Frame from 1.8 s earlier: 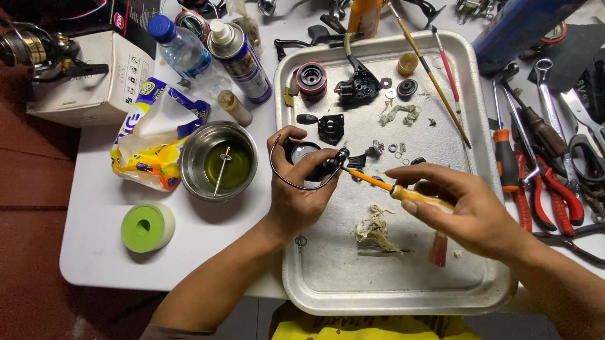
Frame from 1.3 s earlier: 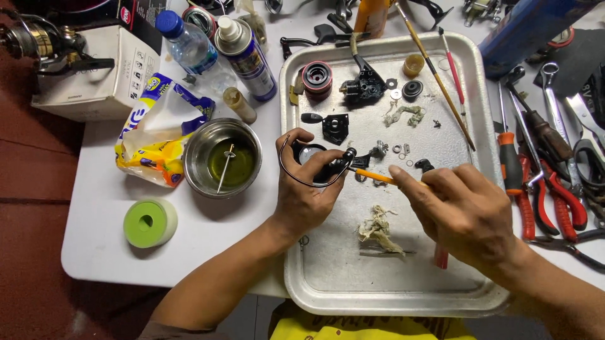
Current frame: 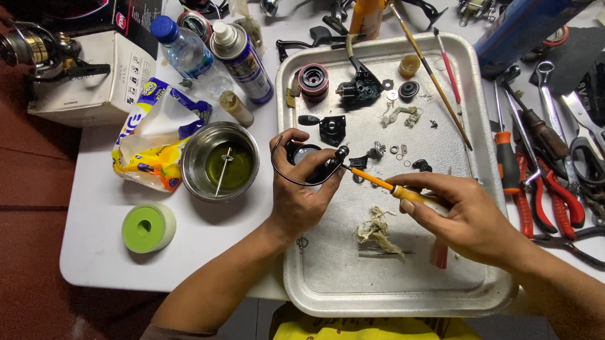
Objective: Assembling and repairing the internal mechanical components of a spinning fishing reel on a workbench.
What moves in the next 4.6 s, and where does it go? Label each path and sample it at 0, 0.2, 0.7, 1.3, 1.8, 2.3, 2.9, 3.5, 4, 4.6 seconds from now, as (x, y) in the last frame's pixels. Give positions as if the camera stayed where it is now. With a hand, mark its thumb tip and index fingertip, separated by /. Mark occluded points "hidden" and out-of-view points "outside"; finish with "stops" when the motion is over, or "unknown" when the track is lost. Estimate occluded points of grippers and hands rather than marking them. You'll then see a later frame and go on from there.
yellow-orange screwdriver: (399, 192) (398, 193) (398, 193) (384, 183) (396, 194) (393, 198) (392, 195) (395, 195) (396, 195) (397, 182)
bail wire with black arm: (302, 184) (301, 184) (301, 185) (304, 183) (305, 189) (310, 184) (294, 172) (294, 188) (297, 189) (293, 180)
right hand: (403, 207)/(389, 181) (402, 207)/(388, 185) (402, 206)/(388, 184) (406, 205)/(392, 183) (403, 203)/(387, 193) (396, 211)/(395, 189) (408, 212)/(391, 198) (407, 211)/(390, 203) (407, 208)/(390, 201) (413, 204)/(412, 163)

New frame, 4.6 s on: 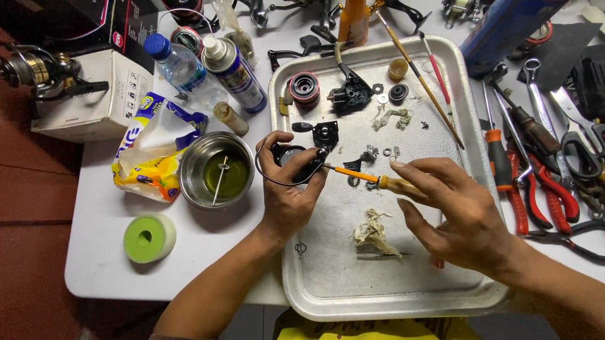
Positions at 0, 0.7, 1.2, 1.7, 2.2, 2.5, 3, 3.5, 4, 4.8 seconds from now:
yellow-orange screwdriver: (386, 182) (377, 181) (375, 200) (423, 160) (410, 171) (407, 178) (395, 186) (389, 186) stops
black reel rotor: (297, 161) (296, 161) (302, 163) (331, 183) (336, 186) (330, 182) (305, 166) stops
bail wire with black arm: (285, 184) (286, 185) (292, 182) (306, 169) (309, 166) (304, 163) (284, 179) (286, 181) (291, 189) (290, 188)
left hand: (323, 169)/(320, 155) (322, 167)/(320, 153) (331, 171)/(326, 158) (339, 189)/(354, 180) (337, 184)/(356, 179) (334, 180)/(351, 172) (329, 174)/(333, 157) (329, 173)/(328, 154) stops
right hand: (403, 203)/(399, 163) (402, 193)/(382, 180) (392, 219)/(383, 186) (434, 176)/(426, 155) (421, 188)/(414, 168) (422, 189)/(408, 173) (409, 201)/(397, 181) (405, 202)/(395, 180) (397, 202)/(392, 181) (395, 204)/(390, 183)

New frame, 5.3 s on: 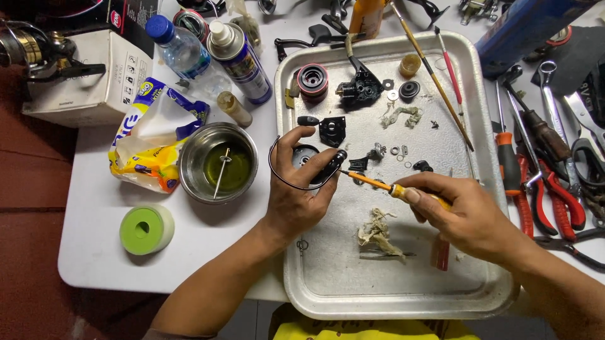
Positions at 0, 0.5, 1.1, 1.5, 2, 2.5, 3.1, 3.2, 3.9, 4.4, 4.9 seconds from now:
yellow-orange screwdriver: (398, 191) (399, 189) (396, 188) (400, 193) (402, 192) (402, 196) (402, 191) (397, 189) (392, 193) (370, 221) (373, 223)
bail wire with black arm: (298, 188) (294, 181) (294, 181) (298, 181) (301, 181) (304, 182) (303, 180) (302, 179) (306, 180) (285, 172) (280, 168)
crumpled dirty rag: (376, 233) (376, 233) (376, 233) (376, 233) (376, 233) (376, 233) (376, 233) (376, 233) (376, 233) (376, 233) (368, 246)
left hand: (336, 172)/(338, 154) (335, 172)/(335, 156) (334, 172)/(334, 155) (337, 173)/(337, 157) (339, 174)/(339, 157) (340, 176)/(340, 159) (340, 176)/(340, 159) (340, 174)/(338, 156) (344, 175)/(340, 160) (332, 165)/(334, 148) (324, 162)/(326, 146)
right hand: (407, 195)/(395, 195) (405, 202)/(406, 174) (404, 203)/(403, 183) (409, 208)/(407, 171) (399, 207)/(405, 167) (401, 212)/(400, 170) (405, 202)/(396, 175) (404, 199)/(397, 180) (402, 199)/(392, 180) (386, 234)/(374, 217) (380, 211)/(376, 199)

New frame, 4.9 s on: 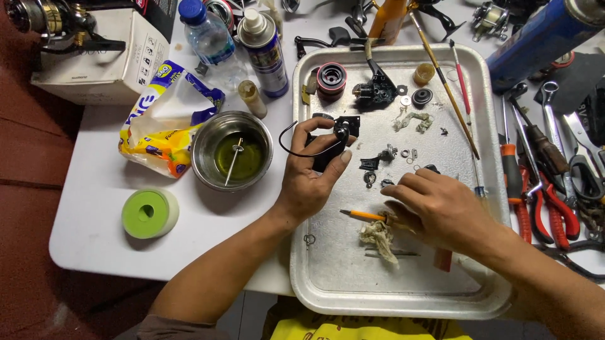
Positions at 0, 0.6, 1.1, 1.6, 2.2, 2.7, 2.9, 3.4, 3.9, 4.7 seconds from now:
yellow-orange screwdriver: (382, 219) (374, 218) (372, 218) (380, 218) (396, 220) stops
black reel rotor: (324, 149) (322, 153) (329, 153) (330, 152) (333, 154) (348, 168) (360, 188) (363, 199) (368, 200) (364, 191)
bail wire with black arm: (302, 156) (301, 159) (305, 161) (306, 161) (308, 160) (323, 158) (357, 170) (372, 174) (386, 177) (409, 122)
left hand: (347, 153)/(350, 137) (346, 156)/(347, 140) (351, 159)/(355, 145) (352, 159)/(356, 144) (355, 158)/(360, 142) (366, 175)/(372, 158) (380, 197)/(384, 186) (386, 215)/(385, 201) (389, 211)/(386, 199) (381, 204)/(385, 187)
right hand: (391, 208)/(388, 195) (383, 226)/(382, 224) (380, 232)/(385, 232) (381, 242)/(385, 233) (393, 225)/(398, 217) (447, 141)/(458, 123) (428, 169)/(429, 150) (401, 209)/(389, 181) (408, 200)/(392, 182) (431, 171)/(430, 142)

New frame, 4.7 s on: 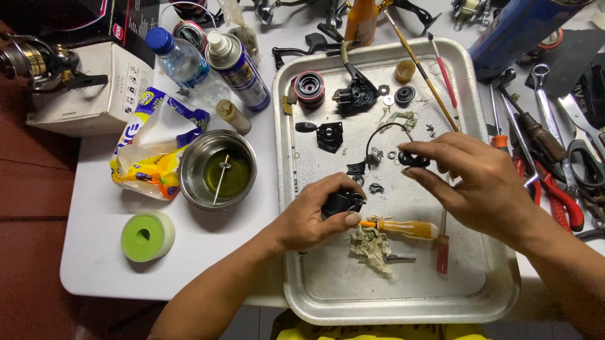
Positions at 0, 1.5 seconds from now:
black reel rotor: (341, 203) (313, 176)
bail wire with black arm: (381, 129) (359, 204)
left hand: (356, 217)/(364, 197) (294, 177)/(326, 164)
right hand: (408, 178)/(403, 148) (410, 184)/(385, 168)

